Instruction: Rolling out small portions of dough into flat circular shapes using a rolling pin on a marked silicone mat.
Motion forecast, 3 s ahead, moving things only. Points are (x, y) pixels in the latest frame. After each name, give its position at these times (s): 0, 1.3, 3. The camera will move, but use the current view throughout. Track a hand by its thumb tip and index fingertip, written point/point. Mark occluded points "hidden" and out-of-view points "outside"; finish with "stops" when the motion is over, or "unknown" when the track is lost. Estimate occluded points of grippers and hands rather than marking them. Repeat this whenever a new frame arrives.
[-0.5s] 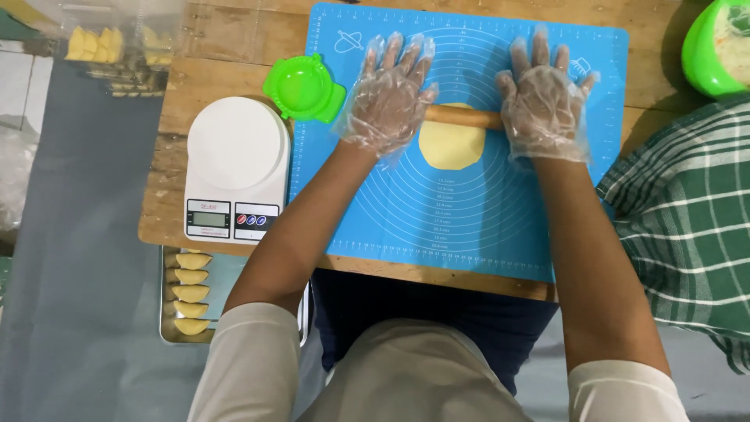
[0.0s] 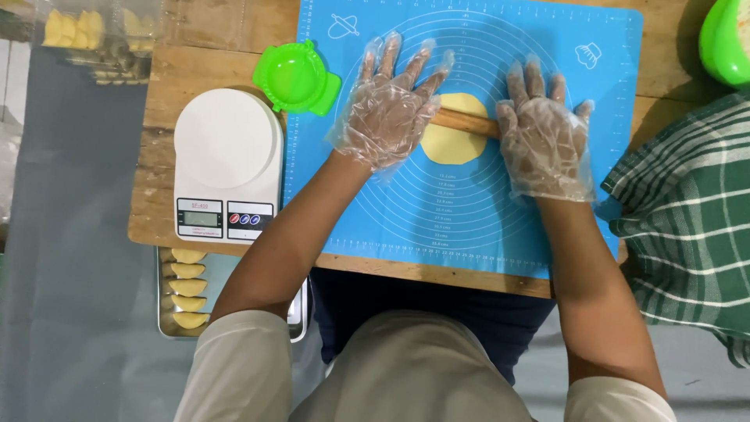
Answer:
wooden rolling pin: (465, 122) (457, 149) (460, 123)
left hand: (436, 101)/(445, 68) (415, 133)/(437, 101) (432, 79)/(438, 37)
right hand: (503, 106)/(514, 66) (473, 181)/(509, 132) (507, 116)/(534, 77)

